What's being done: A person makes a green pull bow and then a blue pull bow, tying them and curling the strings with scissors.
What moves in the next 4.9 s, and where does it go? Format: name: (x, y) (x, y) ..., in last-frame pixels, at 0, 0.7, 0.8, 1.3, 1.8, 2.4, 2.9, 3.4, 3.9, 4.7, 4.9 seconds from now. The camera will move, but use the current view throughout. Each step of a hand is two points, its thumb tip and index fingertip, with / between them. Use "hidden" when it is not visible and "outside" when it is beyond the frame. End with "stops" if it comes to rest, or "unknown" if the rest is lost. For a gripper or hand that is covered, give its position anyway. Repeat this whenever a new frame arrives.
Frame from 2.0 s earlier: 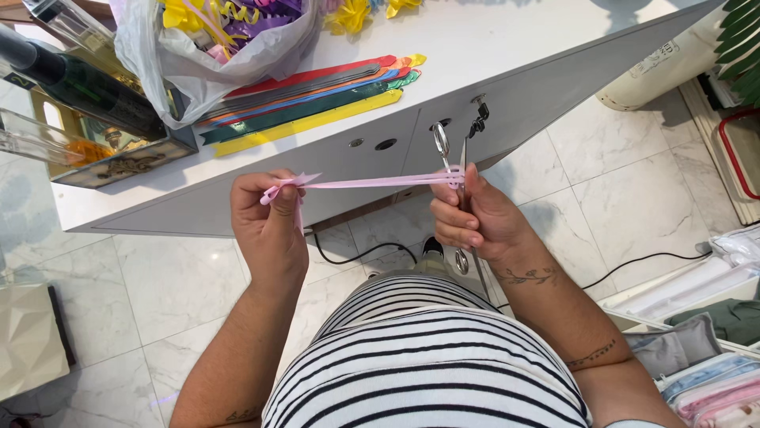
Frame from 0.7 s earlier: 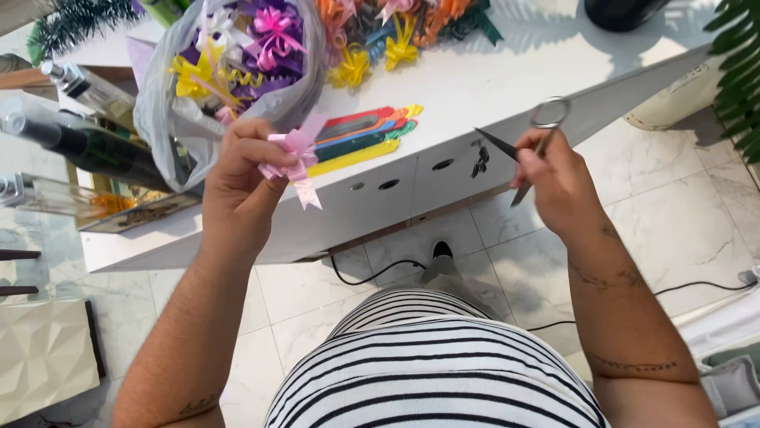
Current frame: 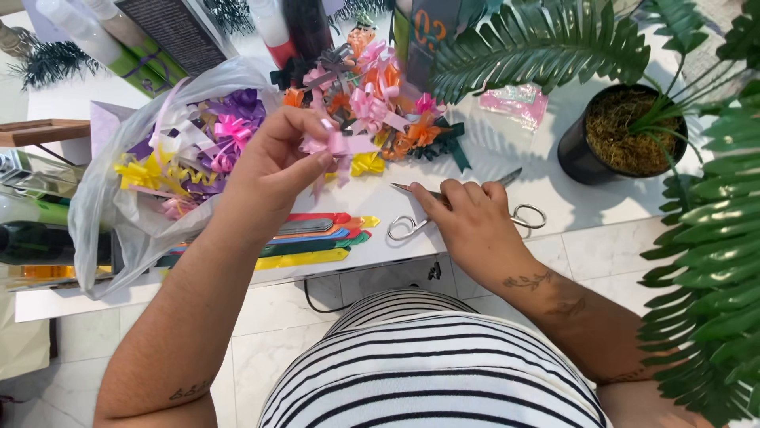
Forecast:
pink pull bow: (332, 145) (377, 144) (359, 137) (310, 111) (307, 76) (307, 76) (307, 76) (307, 76) (307, 76) hidden hidden
red pull bow ribbon: (297, 216) (297, 216) (297, 216) (297, 216) (297, 216) (295, 214) (306, 210) (293, 263) (307, 343) outside outside
left hand: (329, 158)/(323, 138) (370, 148)/(360, 124) (349, 140)/(337, 120) (319, 108)/(303, 92) (278, 174)/(288, 167) (303, 261)/(302, 233) (303, 260)/(304, 233) (272, 247)/(295, 223) (338, 312)/(351, 301) (243, 370)/(249, 365) (224, 373)/(234, 367)
right hand: (442, 211)/(416, 189) (394, 173)/(398, 163) (404, 184)/(409, 175) (426, 217)/(427, 211) (403, 228)/(405, 226) (357, 216)/(353, 207) (366, 208)/(372, 202) (401, 289)/(402, 286) (315, 315)/(320, 295) (241, 388)/(242, 377) (230, 400)/(225, 398)

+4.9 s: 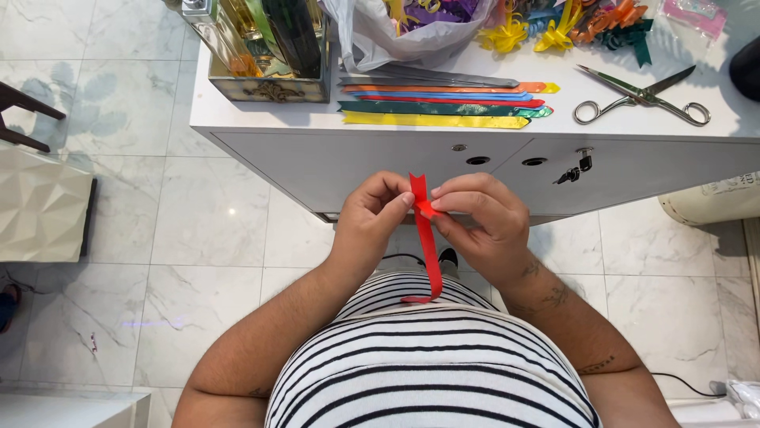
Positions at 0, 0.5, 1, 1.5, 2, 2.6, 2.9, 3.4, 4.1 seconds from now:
red pull bow ribbon: (425, 228) (413, 238) (423, 246) (421, 259) (412, 265) (403, 253) (412, 264) (413, 245) (476, 227)
left hand: (413, 194)/(418, 193) (411, 204)/(412, 199) (418, 222)/(426, 203) (411, 222)/(424, 203) (417, 228)/(422, 207) (416, 217)/(417, 206) (424, 214)/(424, 206) (412, 203)/(414, 202) (436, 184)/(428, 185)
right hand: (429, 210)/(432, 202) (424, 227)/(423, 220) (421, 235)/(422, 231) (423, 229)/(416, 217) (421, 220)/(423, 201) (422, 212)/(415, 208) (413, 204)/(408, 201) (419, 180)/(409, 173) (436, 170)/(431, 161)

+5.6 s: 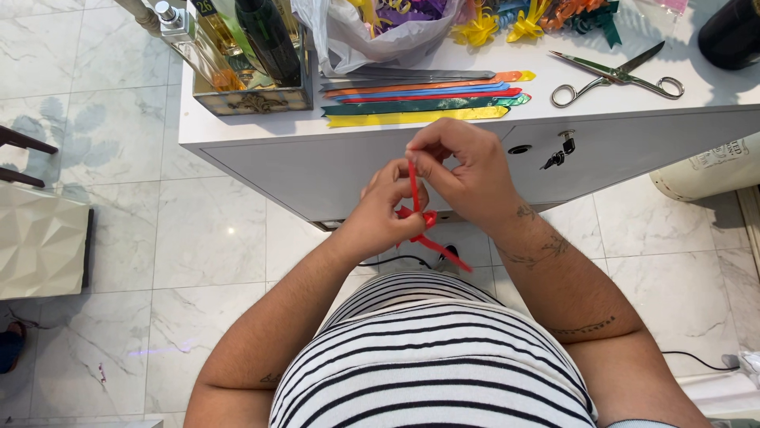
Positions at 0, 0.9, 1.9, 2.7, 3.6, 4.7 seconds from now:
red pull bow ribbon: (420, 219) (412, 226) (431, 203) (529, 209) (550, 219) (539, 243)
left hand: (423, 223)/(422, 214) (414, 219)/(403, 222) (444, 212)/(435, 208) (544, 217)/(542, 199) (546, 217)/(551, 209) (543, 242)/(539, 241)
right hand: (412, 152)/(407, 146) (503, 78)/(508, 80) (616, 117)/(634, 90) (549, 201)/(545, 202) (561, 207)/(561, 208) (565, 223)/(567, 221)

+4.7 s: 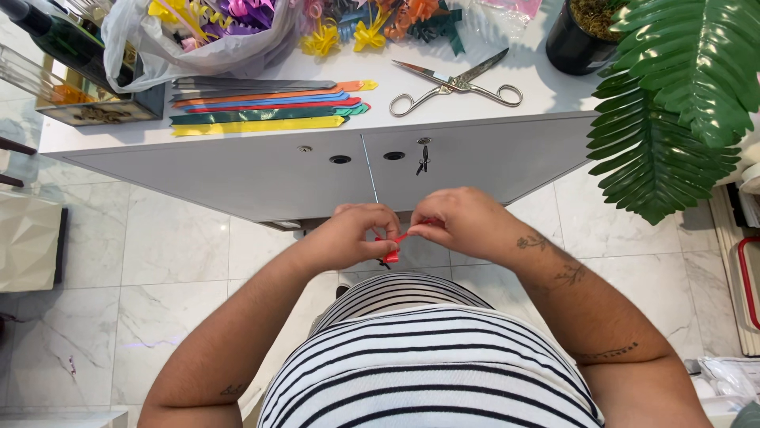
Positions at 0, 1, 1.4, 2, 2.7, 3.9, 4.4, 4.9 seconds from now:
red pull bow ribbon: (391, 248) (392, 253) (392, 225) (392, 259) (372, 185) (388, 215) (389, 226) (386, 240)
left hand: (395, 248)/(393, 247) (390, 245)/(393, 243) (373, 219)/(387, 213) (389, 241)/(398, 252) (362, 183)/(370, 179) (383, 211)/(380, 211) (381, 221)/(386, 212) (387, 237)/(390, 228)
right hand: (414, 230)/(419, 227) (448, 190)/(448, 198) (416, 187)/(412, 183) (432, 177)/(424, 175) (390, 222)/(388, 217) (401, 191)/(395, 197) (384, 209)/(381, 209) (387, 221)/(385, 222)

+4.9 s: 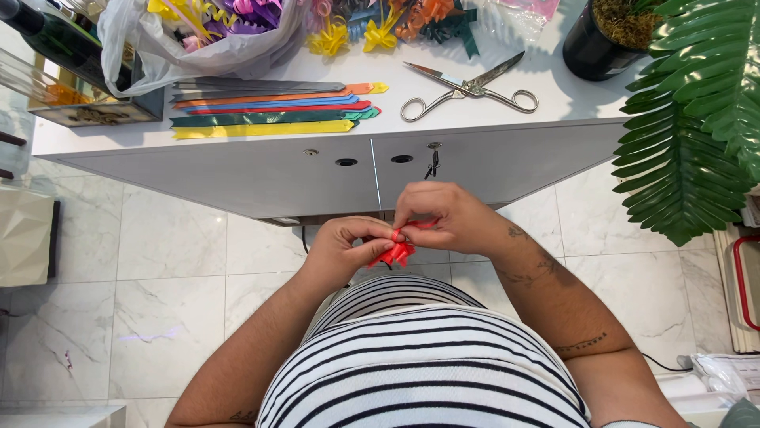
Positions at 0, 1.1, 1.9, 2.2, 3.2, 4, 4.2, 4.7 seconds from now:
red pull bow ribbon: (397, 250) (381, 225) (374, 216) (372, 230) (365, 235) (370, 228) stops
left hand: (397, 246)/(400, 237) (373, 219)/(375, 202) (339, 190)/(350, 176) (328, 190)/(353, 189) (365, 221)/(367, 197) (367, 223)/(366, 217) (367, 223)/(366, 219) (373, 227)/(371, 223)
right hand: (398, 231)/(396, 232) (392, 225)/(389, 227) (390, 228)/(391, 230) (391, 239)/(389, 241) (357, 236)/(359, 244) (370, 219)/(372, 221) (373, 224)/(375, 219) (374, 239)/(382, 223)

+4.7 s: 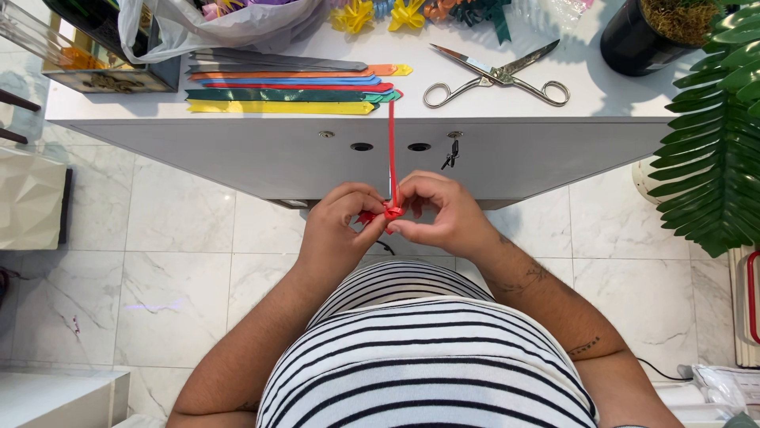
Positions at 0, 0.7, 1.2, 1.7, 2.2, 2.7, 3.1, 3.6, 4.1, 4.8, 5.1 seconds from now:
red pull bow ribbon: (389, 214) (395, 225) (399, 238) (399, 236) (397, 232) (394, 224) (403, 226) (398, 229) (403, 237) (403, 249) (406, 254)
left hand: (386, 215)/(385, 210) (390, 221)/(396, 208) (395, 235)/(392, 227) (394, 232)/(391, 228) (391, 220)/(388, 222) (384, 217)/(383, 215) (393, 223)/(391, 217) (392, 221)/(395, 208) (396, 234)/(398, 224) (393, 244)/(392, 245) (397, 250)/(395, 251)
right hand: (388, 228)/(396, 211) (399, 217)/(397, 217) (400, 213)/(401, 215) (398, 219)/(398, 222) (397, 220)/(398, 219) (393, 219)/(393, 210) (398, 206)/(398, 212) (394, 215)/(392, 215) (410, 198)/(407, 201) (436, 197)/(427, 204) (438, 194)/(429, 202)

